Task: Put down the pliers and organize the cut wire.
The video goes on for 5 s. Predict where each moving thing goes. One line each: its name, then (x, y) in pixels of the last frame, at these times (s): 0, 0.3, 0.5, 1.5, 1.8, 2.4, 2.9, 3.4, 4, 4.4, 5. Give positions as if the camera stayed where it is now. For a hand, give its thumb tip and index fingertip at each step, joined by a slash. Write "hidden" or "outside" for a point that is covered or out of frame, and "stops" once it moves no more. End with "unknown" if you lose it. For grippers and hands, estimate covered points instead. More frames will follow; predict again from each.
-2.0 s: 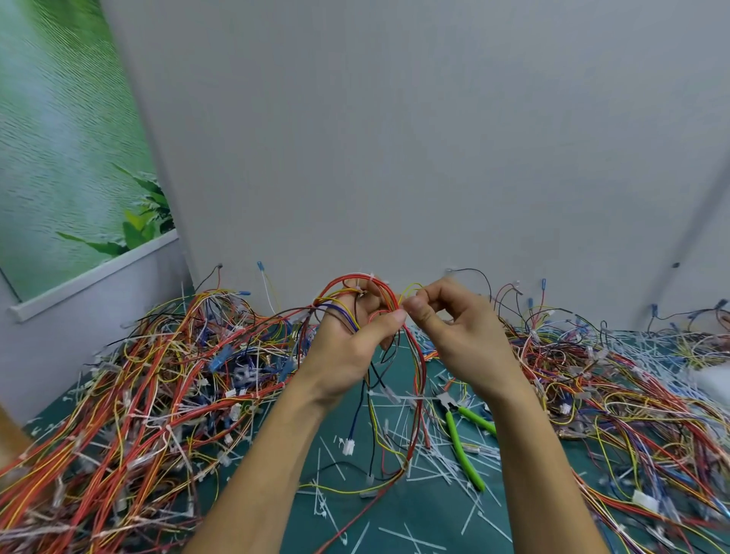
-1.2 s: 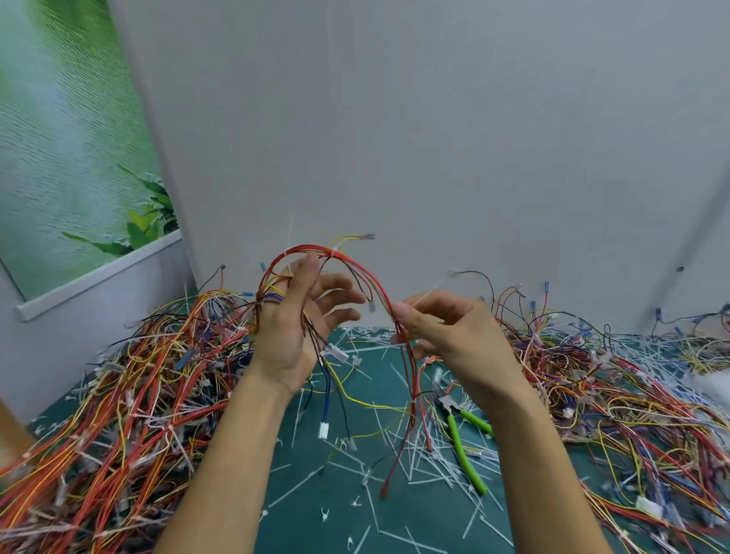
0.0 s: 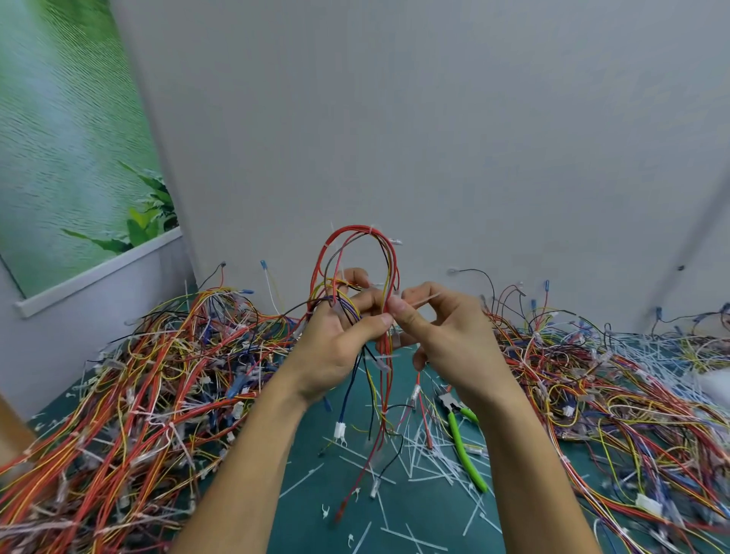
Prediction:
multicolored wire harness: (363, 234) (368, 234) (360, 235) (358, 240) (361, 237) (363, 231) (371, 232) (397, 231) (316, 206) (323, 210) (366, 217)
left hand: (391, 314)/(407, 289) (390, 315)/(381, 290) (373, 298)/(366, 273) (368, 273)/(362, 284) (377, 273)/(366, 283) (387, 273)/(370, 268) (400, 285)/(374, 274) (431, 380)/(400, 324) (373, 298)/(345, 280) (379, 295)/(357, 284) (400, 322)/(379, 303)
right hand: (391, 300)/(397, 312) (391, 300)/(400, 311) (408, 293)/(409, 308) (400, 301)/(402, 286) (405, 299)/(407, 287) (407, 294)/(408, 285) (415, 293)/(417, 283) (433, 277)/(441, 284) (393, 327)/(385, 330) (381, 321)/(383, 320) (391, 336)/(398, 338)

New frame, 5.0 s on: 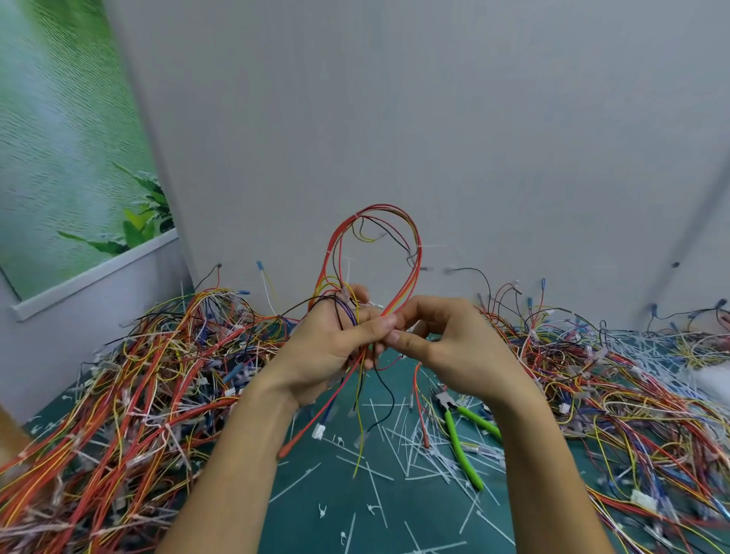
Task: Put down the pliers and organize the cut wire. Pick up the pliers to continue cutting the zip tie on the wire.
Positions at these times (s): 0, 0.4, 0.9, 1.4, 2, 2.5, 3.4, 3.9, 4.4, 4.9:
multicolored wire harness: (359, 217) (354, 209) (355, 229) (394, 273) (392, 304) (381, 366) (395, 348) (341, 367) (349, 372) (357, 367)
green-handled cutting pliers: (464, 431) (464, 431) (464, 431) (464, 431) (464, 431) (464, 431) (464, 431) (464, 431) (459, 438) (457, 365)
left hand: (394, 321)/(373, 302) (393, 314)/(372, 301) (366, 286)/(385, 305) (356, 312)/(364, 329) (368, 280)/(391, 308) (368, 291)/(402, 309) (364, 287)/(370, 290) (320, 271)/(332, 270) (355, 287)/(361, 291) (353, 291)/(370, 283)
right hand: (385, 335)/(393, 337) (389, 330)/(398, 334) (408, 338)/(416, 344) (451, 270)/(444, 248) (389, 307)/(386, 296) (396, 285)/(393, 296) (406, 275)/(398, 286) (443, 349)/(451, 358) (445, 440)/(457, 412) (457, 329)/(454, 340)

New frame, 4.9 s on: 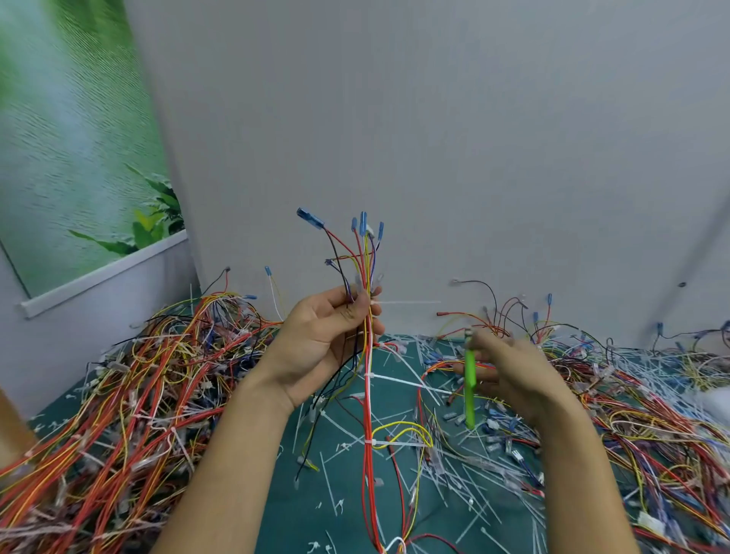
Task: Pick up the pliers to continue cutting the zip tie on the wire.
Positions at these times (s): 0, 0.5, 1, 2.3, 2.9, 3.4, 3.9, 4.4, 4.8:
multicolored wire harness: (367, 377) (400, 375) (362, 386) (367, 392) (367, 392) (376, 394) (367, 393) stops
green-handled cutting pliers: (470, 379) (479, 314) (477, 317) (440, 328) (437, 311) (453, 303) (479, 289) (466, 298) (458, 300)
left hand: (365, 302)/(382, 293) (375, 311)/(383, 309) (388, 314)/(401, 328) (388, 305)/(397, 340) (404, 333)/(402, 341) (405, 337)/(409, 342) (399, 334)/(407, 344) (392, 327)/(408, 347) (395, 324)/(409, 340)
right hand: (464, 342)/(461, 353) (486, 291)/(454, 294) (475, 293)/(402, 295) (413, 330)/(385, 324) (411, 316)/(395, 305) (407, 311)/(409, 295) (435, 291)/(431, 281) (421, 303)/(422, 287) (415, 304)/(414, 291)

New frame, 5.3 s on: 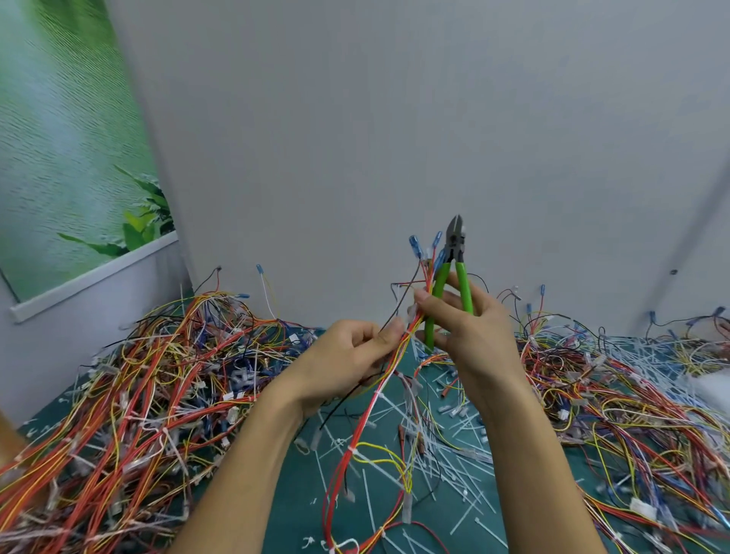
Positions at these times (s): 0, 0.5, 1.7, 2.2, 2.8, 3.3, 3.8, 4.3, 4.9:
multicolored wire harness: (379, 388) (393, 370) (334, 380) (354, 385) (349, 371) (341, 372) (340, 368) (353, 371) (353, 370)
green-handled cutting pliers: (452, 282) (485, 275) (434, 274) (464, 277) (410, 350) (408, 340) (405, 349) stops
left hand: (407, 318)/(386, 361) (360, 297)/(366, 347) (363, 293)/(389, 332) (363, 311)/(364, 307) (352, 294)/(342, 284) (353, 296)/(349, 284) (341, 290)/(344, 279) (338, 290)/(351, 283) (350, 296)/(352, 289)
right hand: (414, 296)/(421, 282) (446, 285)/(455, 271) (406, 292)/(407, 272) (449, 277)/(439, 270) (403, 333)/(370, 356) (400, 323)/(375, 343) (397, 336)/(373, 355) (396, 333)/(370, 352) (390, 332)/(371, 353)

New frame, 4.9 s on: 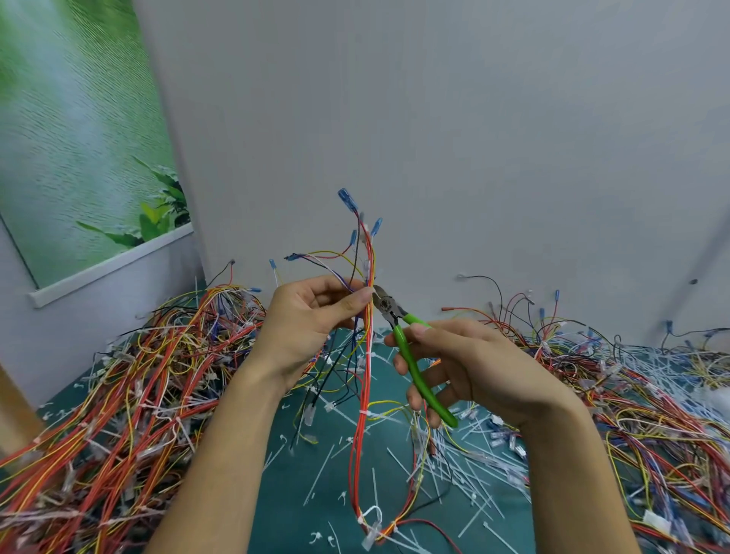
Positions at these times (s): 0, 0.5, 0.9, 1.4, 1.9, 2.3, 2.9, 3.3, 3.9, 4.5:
multicolored wire harness: (367, 368) (357, 370) (358, 369) (344, 370) (346, 371) (345, 371) (346, 365) (347, 365) stops
green-handled cutting pliers: (416, 347) (411, 352) (401, 350) (389, 353) (391, 355) (389, 357) (387, 349) (385, 351) (386, 354) (390, 347)
left hand: (366, 294)/(368, 287) (365, 303)/(365, 292) (361, 299)/(363, 296) (356, 306)/(360, 299) (358, 307)/(364, 302) (357, 306)/(363, 303) (362, 294)/(363, 293) (357, 298)/(355, 293) (356, 300)/(358, 295) (367, 290)/(366, 295)
right hand: (406, 332)/(386, 351) (399, 334)/(380, 355) (386, 326)/(375, 348) (382, 316)/(366, 346) (377, 317)/(365, 346) (374, 315)/(364, 348) (375, 312)/(373, 349) (375, 312)/(361, 345) (376, 313)/(360, 345) (376, 311)/(377, 351)

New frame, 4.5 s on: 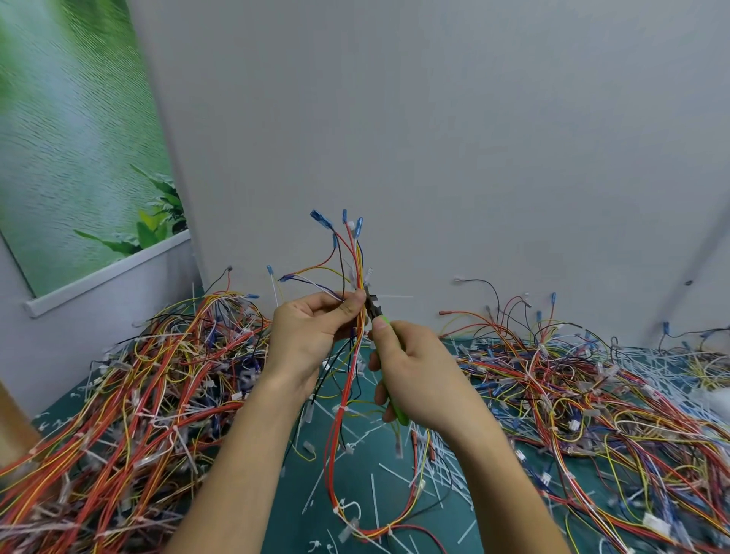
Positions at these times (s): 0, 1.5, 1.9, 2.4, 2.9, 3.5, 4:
right hand: (373, 317)/(374, 357) (360, 330)/(361, 355) (364, 330)/(373, 353) (354, 336)/(367, 359) (352, 332)/(358, 359) (347, 340)/(361, 364) (357, 320)/(372, 355)

